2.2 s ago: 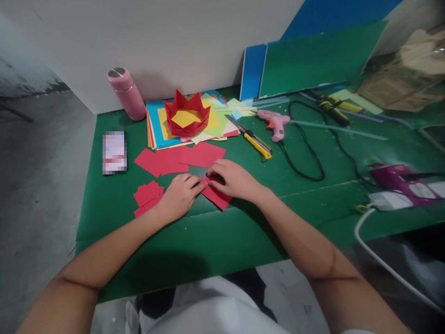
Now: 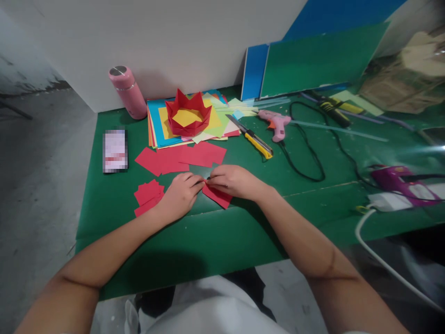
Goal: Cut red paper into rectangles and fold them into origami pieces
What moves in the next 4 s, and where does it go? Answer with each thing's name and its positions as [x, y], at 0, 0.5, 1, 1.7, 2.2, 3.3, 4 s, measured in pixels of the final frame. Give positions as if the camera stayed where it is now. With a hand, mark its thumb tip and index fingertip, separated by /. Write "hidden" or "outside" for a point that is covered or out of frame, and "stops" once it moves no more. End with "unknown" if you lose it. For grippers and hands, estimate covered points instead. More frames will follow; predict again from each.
red paper rectangle: [217, 194] [217, 194] [217, 194] [217, 194] [218, 193] [216, 182] [207, 180]
right hand: [209, 185]/[207, 186] [209, 185]/[208, 187] [209, 185]/[207, 187] [212, 185]/[213, 188] [219, 184]/[218, 188] [219, 172]/[222, 176] [209, 190]/[205, 191]

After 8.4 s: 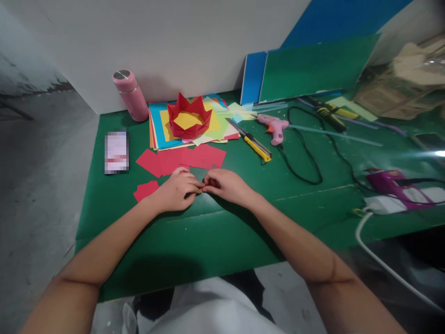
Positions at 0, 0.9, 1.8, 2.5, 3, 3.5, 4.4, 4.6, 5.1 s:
red paper rectangle: [204, 186] [205, 186] [208, 182] stops
left hand: [196, 192]/[203, 196] [195, 193]/[204, 195] [195, 194]/[204, 198] [194, 196]/[204, 200] [193, 195]/[203, 199] [196, 199]/[209, 200] [206, 202]/[215, 193] stops
right hand: [202, 190]/[207, 187] [201, 190]/[207, 187] [215, 184]/[210, 187] [212, 190]/[209, 192] [211, 193]/[210, 192] [219, 169]/[209, 162] [214, 179]/[208, 161] [215, 174]/[209, 165] [213, 171]/[208, 159]

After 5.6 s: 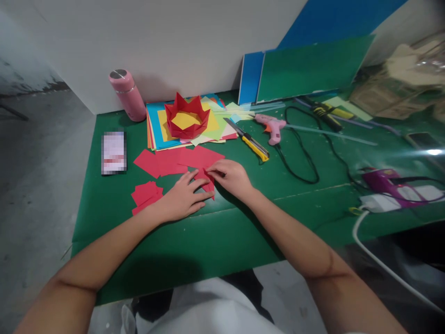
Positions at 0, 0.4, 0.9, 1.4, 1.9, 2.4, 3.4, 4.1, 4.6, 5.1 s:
left hand: [205, 203]/[213, 195] [205, 203]/[213, 194] [204, 202]/[214, 194] [204, 202]/[213, 194] [205, 202]/[214, 193] [205, 202]/[214, 194] [205, 203]/[214, 193] [205, 202]/[214, 193] [205, 203]/[207, 177] [205, 203]/[208, 177]

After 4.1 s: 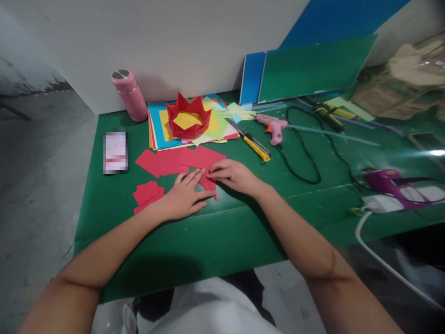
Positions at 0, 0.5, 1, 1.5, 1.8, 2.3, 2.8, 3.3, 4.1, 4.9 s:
left hand: [207, 202]/[215, 193] [206, 203]/[208, 177] [206, 202]/[209, 177] [206, 202]/[209, 177] [205, 202]/[208, 178] [206, 201]/[206, 173] [206, 197]/[205, 177] [186, 184]/[201, 183] [193, 183]/[204, 185] [193, 185]/[206, 183]
right hand: [213, 177]/[206, 179] [213, 177]/[206, 179] [213, 174]/[204, 174] [221, 170]/[211, 174] [219, 171]/[210, 173] [212, 189]/[209, 174] [216, 175]/[210, 174] [210, 185]/[205, 185] [209, 178]/[211, 181] [209, 177]/[212, 179]

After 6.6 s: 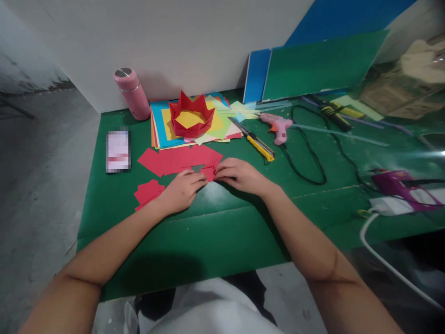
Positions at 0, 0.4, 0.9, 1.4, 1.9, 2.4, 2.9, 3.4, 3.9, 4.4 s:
left hand: [198, 186]/[210, 185] [202, 186]/[207, 185] [208, 184]/[203, 185] [209, 184]/[203, 185] [208, 181]/[204, 183] [206, 180]/[205, 180] [205, 178]/[205, 181] [204, 180]/[205, 183] stops
right hand: [217, 178]/[214, 181] [215, 182]/[211, 183] [212, 186]/[210, 187] [212, 182]/[211, 186] [213, 179]/[213, 181] stops

